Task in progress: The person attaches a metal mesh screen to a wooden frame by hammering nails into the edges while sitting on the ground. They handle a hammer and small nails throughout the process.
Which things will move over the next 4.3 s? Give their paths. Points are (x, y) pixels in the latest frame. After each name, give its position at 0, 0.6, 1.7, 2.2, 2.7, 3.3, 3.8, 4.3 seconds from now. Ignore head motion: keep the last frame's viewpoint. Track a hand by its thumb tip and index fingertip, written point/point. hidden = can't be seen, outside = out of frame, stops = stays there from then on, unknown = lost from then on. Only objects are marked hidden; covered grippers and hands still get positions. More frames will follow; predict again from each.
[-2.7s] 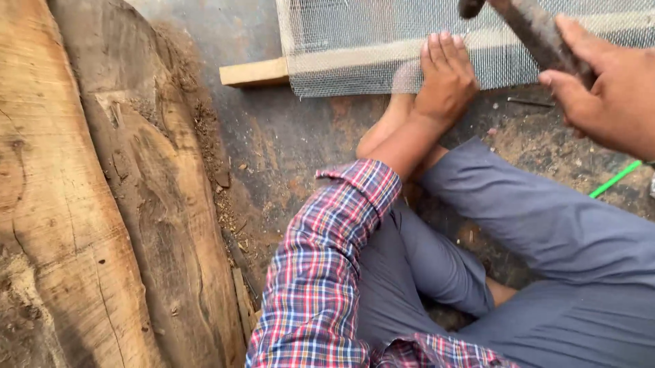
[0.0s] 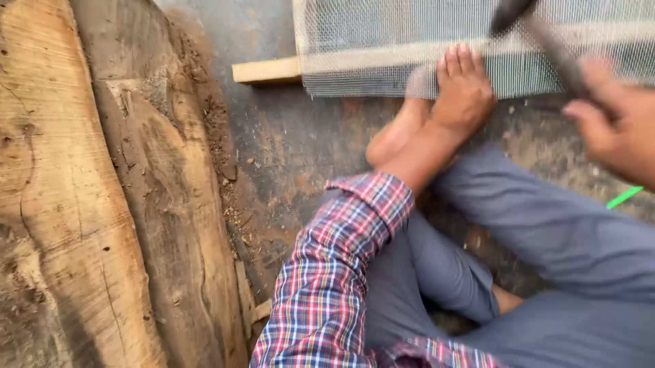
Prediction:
hammer with wooden handle: (553, 51) (566, 59) (632, 219) (640, 267) (634, 226) (592, 212) stops
wooden frame with metal mesh: (450, 36) (455, 34) (530, 28) (530, 28) (530, 28) (483, 27) (430, 39) (458, 46)
left hand: (476, 78)/(470, 50) (473, 81)/(470, 52) (576, 103)/(562, 50) unknown
right hand: (571, 115)/(583, 78) (572, 118)/(592, 73) (571, 231)/(552, 221) (553, 246)/(550, 217) (574, 225)/(558, 239) (642, 70)/(605, 62) unknown

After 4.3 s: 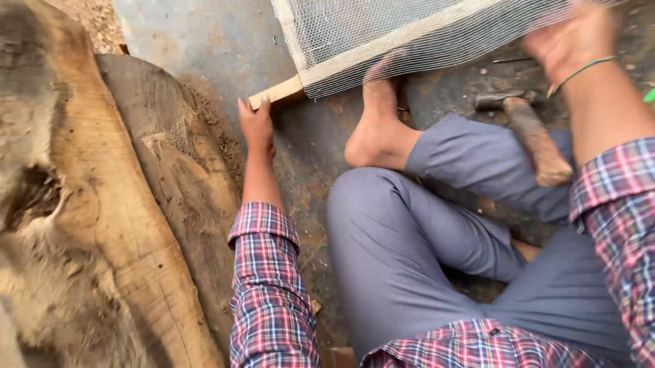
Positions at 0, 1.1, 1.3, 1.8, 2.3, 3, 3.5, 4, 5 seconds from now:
hammer with wooden handle: (530, 133) (530, 133) (530, 133) (530, 133) (483, 127) (473, 125) (513, 36) (517, 19) (475, 56)
wooden frame with metal mesh: (399, 29) (421, 23) (421, 23) (451, 1) (410, 1) (389, 28) (377, 41) (378, 43) (410, 49)
left hand: (265, 97)/(240, 97) (238, 232)/(218, 219) (259, 160)/(244, 146) (321, 67)/(321, 70) (309, 66)/(306, 76) (310, 70)/(307, 84) (312, 76)/(310, 89) (313, 79)/(312, 92) (320, 88)/(318, 100)
right hand: (558, 3)/(542, 10) (514, 68)/(529, 39) (535, 55)/(547, 43) (580, 82)/(593, 81) (468, 127)/(492, 122) (458, 135)/(459, 143) (511, 55)/(521, 26) (507, 42)/(520, 31) (504, 99)/(511, 52)

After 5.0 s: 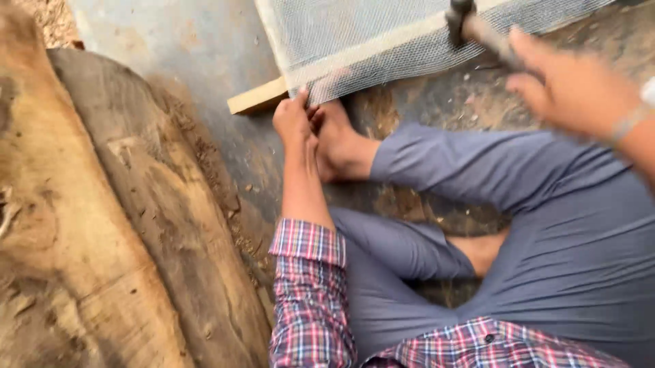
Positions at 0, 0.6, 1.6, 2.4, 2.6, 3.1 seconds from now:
hammer with wooden handle: (491, 41) (464, 131) stops
wooden frame with metal mesh: (399, 36) outside (378, 14) (382, 19) (387, 11) (389, 8)
left hand: (300, 84)/(299, 97) (266, 49)/(273, 62) (429, 51)/(422, 28) (333, 29)/(332, 14) (327, 30)/(326, 18) outside
right hand: (514, 87)/(519, 35) outside (583, 51)/(578, 50) (411, 10)/(387, 37) (412, 6)/(383, 30) (402, 15)/(385, 32)

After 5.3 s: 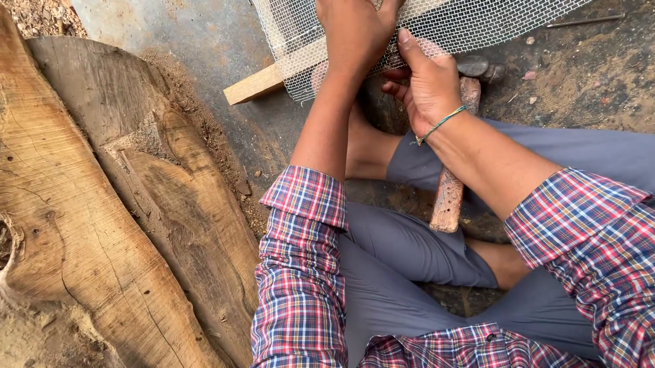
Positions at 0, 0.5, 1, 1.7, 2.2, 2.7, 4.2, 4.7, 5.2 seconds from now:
hammer with wooden handle: (450, 189) (450, 189) (450, 189) (450, 189) (426, 137) (478, 114) (489, 162) (482, 163) (494, 178)
wooden frame with metal mesh: (409, 20) (417, 21) (420, 21) hidden hidden hidden (376, 25) stops
right hand: (404, 33)/(394, 44) (407, 32)/(395, 42) (404, 35)/(391, 49) (437, 111)/(452, 98) (428, 139)/(446, 158) (481, 125)/(484, 132) (468, 113)/(475, 100) (463, 116)/(472, 99) (451, 93)/(449, 84)

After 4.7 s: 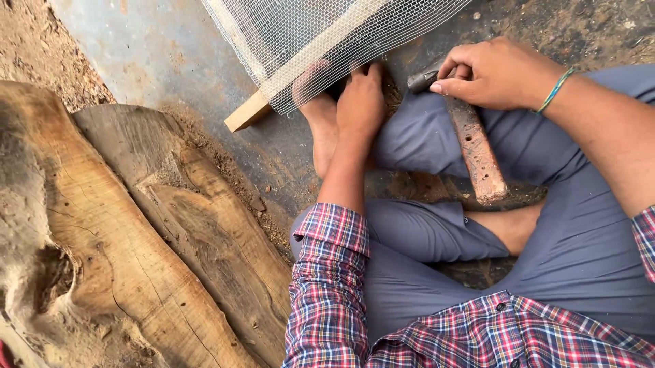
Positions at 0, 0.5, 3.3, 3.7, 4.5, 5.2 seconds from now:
hammer with wooden handle: (468, 133) (466, 146) (466, 146) (466, 146) (466, 146) (473, 77)
wooden frame with metal mesh: (322, 36) (322, 36) (357, 26) (366, 22) (372, 16) (361, 9)
left hand: (371, 87)/(375, 73) (358, 81)/(361, 69) unknown
right hand: (439, 92)/(447, 73) (408, 77)/(411, 67) (372, 36)/(371, 55) (376, 35)/(373, 54) (419, 107)/(454, 93) (521, 139)/(514, 92)

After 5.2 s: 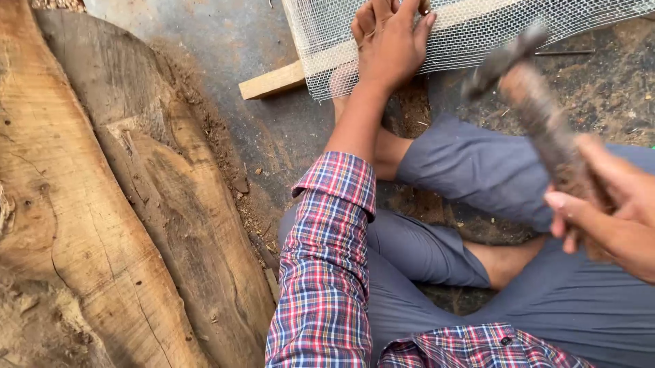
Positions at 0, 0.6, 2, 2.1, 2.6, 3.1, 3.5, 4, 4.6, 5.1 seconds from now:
hammer with wooden handle: (548, 128) (493, 44) (521, 68) (534, 65) (507, 81) (509, 44) (484, 25) (496, 27) (470, 27) (491, 22)
left hand: (431, 20)/(423, 7) (433, 20)/outside (435, 39)/outside (438, 66)/outside (414, 45)/(408, 16) (414, 52)/(409, 23) (414, 49)/(408, 23) (412, 50)/(409, 24) (409, 52)/(407, 27) (416, 55)/(409, 30)
right hand: (547, 197)/(548, 153) (514, 85)/(524, 8) (525, 128)/(535, 65) (533, 122)/(544, 62) (527, 136)/(552, 72) (522, 70)/(527, 14) (526, 44)/(524, 22) (551, 49)/(548, 0) (519, 62)/(518, 10) (539, 57)/(533, 8)

